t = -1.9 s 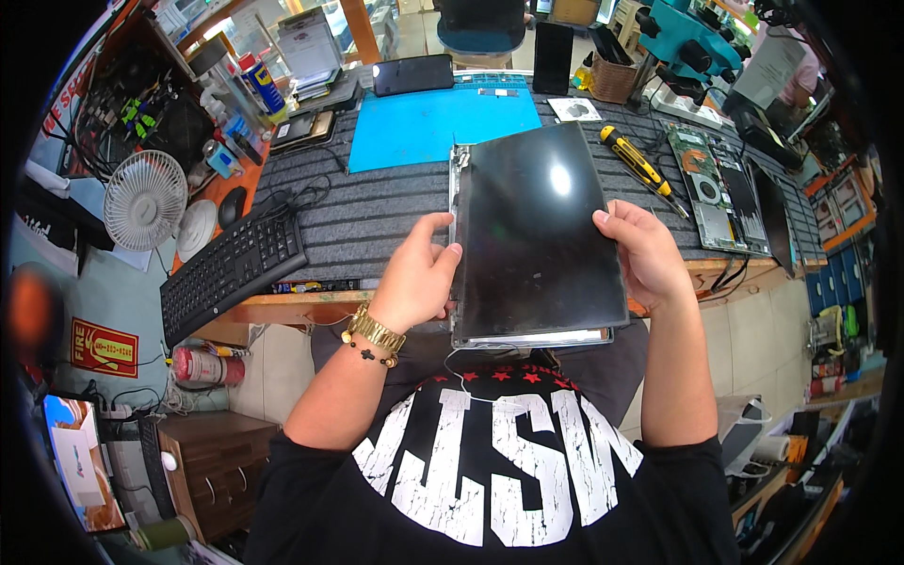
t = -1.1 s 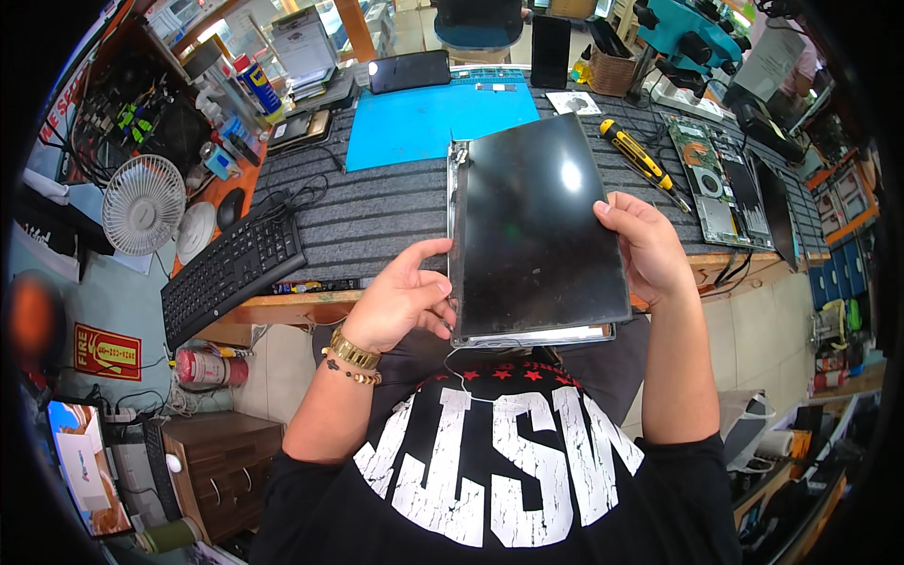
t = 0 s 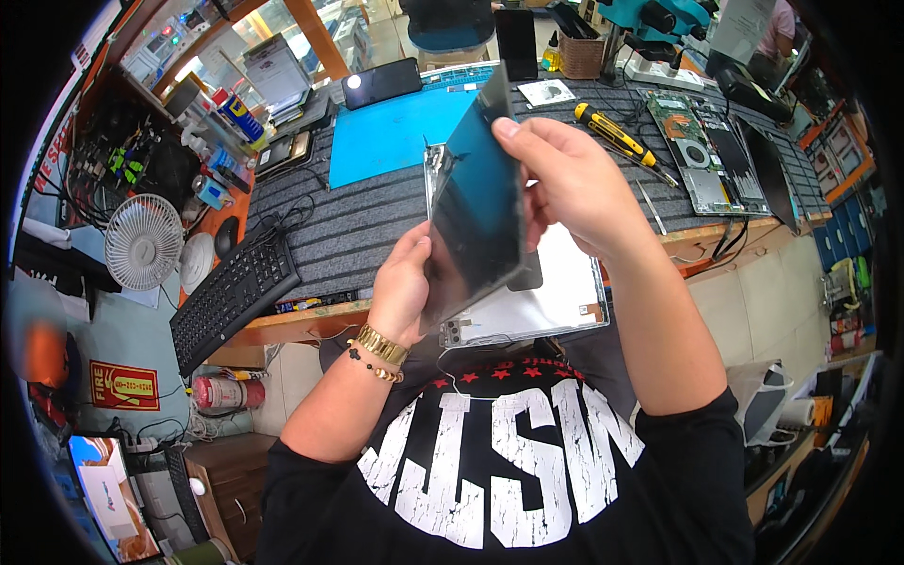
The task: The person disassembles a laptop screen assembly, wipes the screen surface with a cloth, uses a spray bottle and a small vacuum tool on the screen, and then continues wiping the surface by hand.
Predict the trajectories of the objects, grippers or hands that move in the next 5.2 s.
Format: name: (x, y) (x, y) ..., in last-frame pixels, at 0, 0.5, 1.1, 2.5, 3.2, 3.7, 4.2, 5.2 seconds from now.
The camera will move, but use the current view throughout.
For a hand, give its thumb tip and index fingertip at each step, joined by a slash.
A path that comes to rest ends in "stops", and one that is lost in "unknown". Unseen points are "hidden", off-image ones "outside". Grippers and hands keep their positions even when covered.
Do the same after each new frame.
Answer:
black laptop screen panel: (476, 205) (376, 187) (368, 189) (365, 190) (365, 189) (365, 190) (364, 190) (348, 190)
left hand: (428, 237)/(445, 224) (400, 244)/(436, 225) (391, 240)/(432, 225) (387, 238)/(431, 226) (383, 238)/(434, 226) (381, 235)/(430, 225) (386, 239)/(430, 226) (376, 236)/(428, 221)
right hand: (497, 122)/(505, 171) (452, 172)/(448, 167) (438, 194)/(439, 186) (453, 199)/(441, 196) (455, 198)/(441, 196) (456, 199)/(442, 197) (441, 193)/(449, 207) (443, 192)/(451, 203)

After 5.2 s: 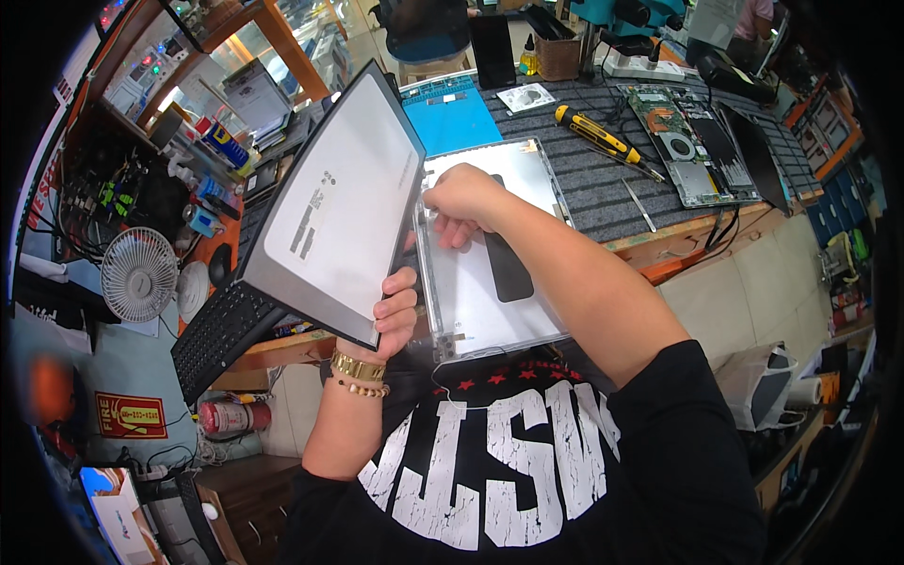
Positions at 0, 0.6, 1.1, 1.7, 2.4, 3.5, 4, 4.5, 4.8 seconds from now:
black laptop screen panel: (336, 212) (395, 199) (339, 179) (281, 193) (196, 247) (230, 287) (239, 283) (233, 293) (245, 286)
silver laptop lid cover: (503, 251) (505, 244) (514, 213) (494, 189) (465, 180) (464, 184) (454, 183) (460, 192) (477, 209)
left hand: (366, 255)/(417, 237) (333, 246)/(336, 207) (314, 263)/(299, 218) (326, 286)/(305, 256) (221, 323)/(194, 284) (251, 358)/(229, 320) (256, 353)/(238, 315) (255, 363)/(229, 325) (268, 359)/(242, 319)
right hand: (431, 206)/(440, 216) (589, 297)/(594, 285) (603, 240)/(588, 223) (568, 172)/(566, 166) (561, 195)/(573, 192) (531, 238)/(559, 224) (505, 245)/(549, 200) (544, 244)/(569, 216) (574, 254)/(593, 240)

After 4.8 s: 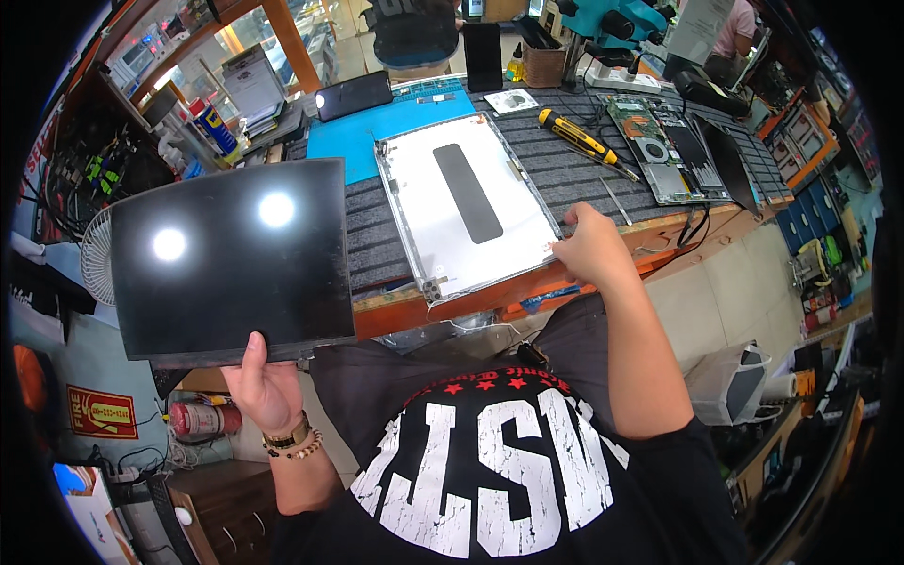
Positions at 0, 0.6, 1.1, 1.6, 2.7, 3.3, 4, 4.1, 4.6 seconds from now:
black laptop screen panel: (232, 263) (241, 248) (409, 215) (420, 200) (442, 200) stops
silver laptop lid cover: (465, 199) (575, 199) (773, 227) (742, 176) (737, 166) stops
round blue-edged cleaning cloth pad: hidden hidden hidden hidden (610, 493) (610, 493) (614, 493) (616, 491) (687, 404)
left hand: (251, 342)/(225, 300) (261, 327)/(239, 284) (413, 271)/(410, 242) (422, 227)/(423, 217) (441, 230)/(469, 253) (599, 313)/(602, 306) (617, 305)/(602, 306) (630, 282)/(615, 299) (627, 288)/(623, 317)
right hand: (555, 246)/(572, 234) (698, 260)/(676, 248) (804, 324)/(801, 311) (774, 237)/(767, 232) (563, 477)/(561, 485) (599, 478)/(599, 478) (593, 495)/(594, 497) (600, 495)/(600, 496) (695, 429)/(695, 419)

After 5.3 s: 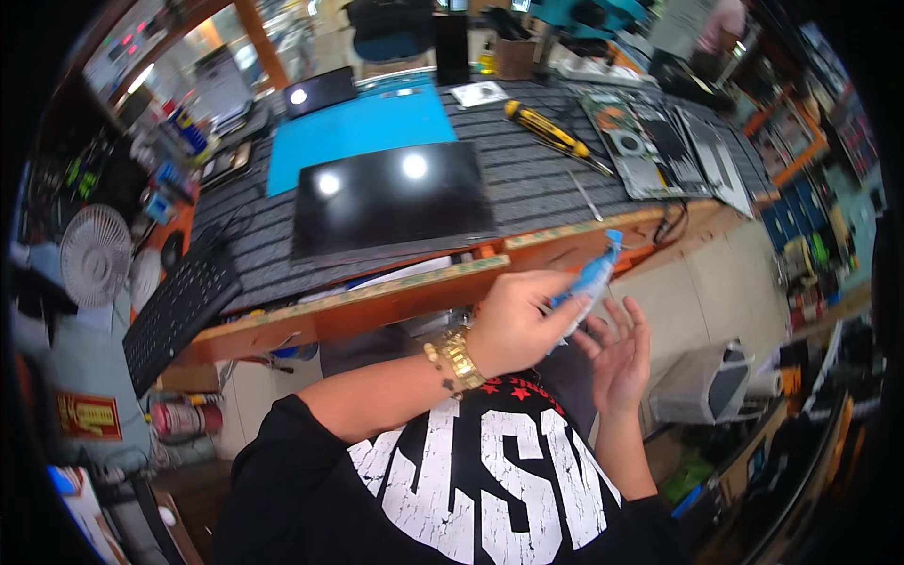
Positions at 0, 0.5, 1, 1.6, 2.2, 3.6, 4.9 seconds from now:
round blue-edged cleaning cloth pad: (590, 282) (647, 233) (454, 209) (407, 266) (518, 206) (434, 174) (353, 185)
left hand: (582, 306)/(587, 299) (360, 270)/(343, 238) (359, 283)/(319, 234) (351, 288)/(318, 234) (350, 287)/(316, 235) unknown
right hand: (652, 326)/(620, 297) (675, 235)/(646, 211) (445, 239)/(426, 194) (412, 304)/(386, 254) (514, 237)/(497, 191) (432, 190)/(421, 160) (346, 213)/(336, 182)

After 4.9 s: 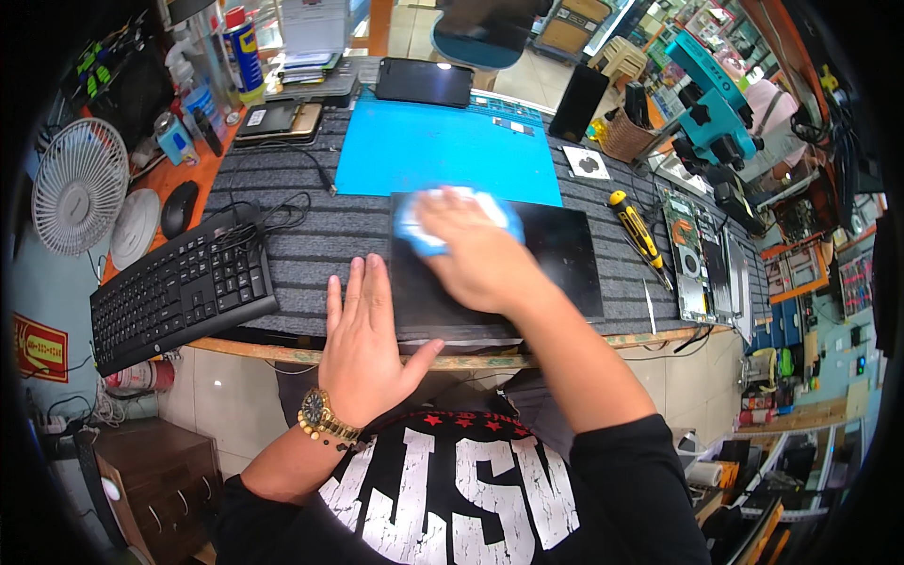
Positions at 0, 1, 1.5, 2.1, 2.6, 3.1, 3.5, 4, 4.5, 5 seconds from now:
round blue-edged cleaning cloth pad: (458, 223) (450, 242) (454, 303) (615, 311) (569, 328) (600, 265) (596, 260) (679, 371) (705, 414) (605, 374)
left hand: (434, 341)/(377, 259) (360, 316)/(324, 246) (357, 314)/(326, 247) (356, 311)/(341, 247) (351, 306)/(344, 247) (361, 305)/(357, 249) (362, 302)/(359, 252) (442, 316)/(456, 267) (453, 357)/(461, 337) (409, 332)/(417, 319)
right hand: (438, 251)/(431, 206) (445, 289)/(417, 239) (455, 346)/(417, 300) (590, 339)/(594, 293) (547, 363)/(553, 309) (582, 283)/(591, 249) (594, 280)/(592, 257) (733, 368)/(710, 340) (736, 413)/(731, 405) (624, 382)/(632, 380)

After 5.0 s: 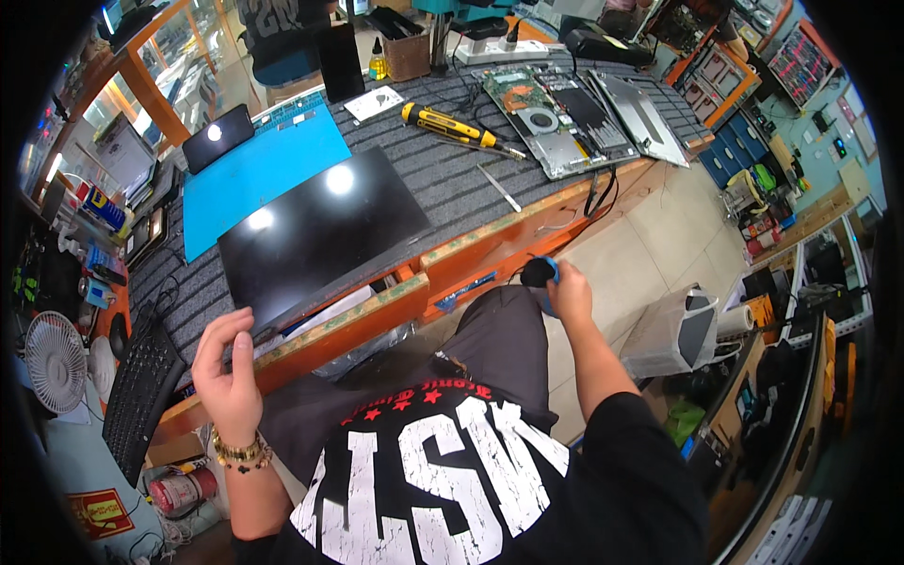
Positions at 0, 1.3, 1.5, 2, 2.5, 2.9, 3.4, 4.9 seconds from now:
black laptop screen panel: (322, 240) (302, 245) (285, 230) (314, 208) (453, 188) (474, 192) (546, 208) (595, 272)
round blue-edged cleaning cloth pad: (540, 278) (508, 188) stops
teal and black handheld vacuum blower: hidden hidden (770, 395) hidden hidden hidden (765, 353) (763, 365)
left hand: (241, 336)/(247, 324) (213, 264)/(238, 258) (210, 255)/(226, 250) (176, 251)/(194, 231) (256, 198)/(290, 166) (301, 181)/(328, 156) (501, 187)/(510, 172) (581, 242)/(584, 238)
right hand: (562, 277)/(568, 270) (410, 232)/(424, 222) (477, 247)/(488, 226) (742, 381)/(744, 389) (736, 388)/(735, 402) (742, 392)/(736, 408) (764, 361)/(754, 346) (710, 346)/(683, 315)

